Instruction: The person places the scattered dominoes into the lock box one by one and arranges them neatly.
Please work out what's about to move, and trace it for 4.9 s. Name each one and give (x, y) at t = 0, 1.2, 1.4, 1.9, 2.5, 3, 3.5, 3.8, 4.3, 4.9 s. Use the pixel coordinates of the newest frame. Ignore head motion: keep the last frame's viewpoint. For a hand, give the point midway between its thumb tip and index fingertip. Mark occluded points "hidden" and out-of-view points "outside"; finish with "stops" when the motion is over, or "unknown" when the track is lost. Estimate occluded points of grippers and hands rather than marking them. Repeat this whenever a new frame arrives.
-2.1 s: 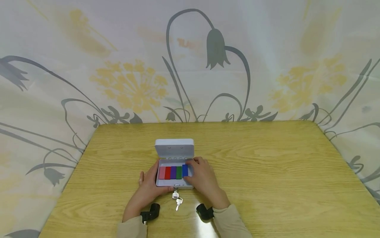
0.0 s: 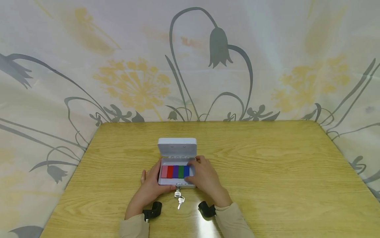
orange domino: hidden (200, 176) (200, 176) (200, 176) (200, 176) (200, 176) (200, 175) (201, 173) (202, 170) (201, 167)
right hand: (188, 172) (201, 161) (204, 161) (204, 167) (202, 171) (200, 175) (201, 176) (201, 174) (202, 171) (202, 167)

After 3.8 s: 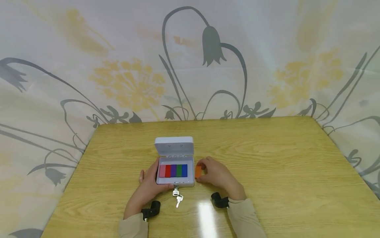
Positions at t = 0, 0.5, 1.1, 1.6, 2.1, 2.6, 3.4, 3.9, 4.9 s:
orange domino: (198, 171) (199, 168) (199, 166) (199, 161) (196, 161) (193, 163) (190, 166) (191, 168) (190, 170)
right hand: (199, 172) (199, 169) (199, 165) (198, 162) (197, 162) (194, 162) (191, 167) stops

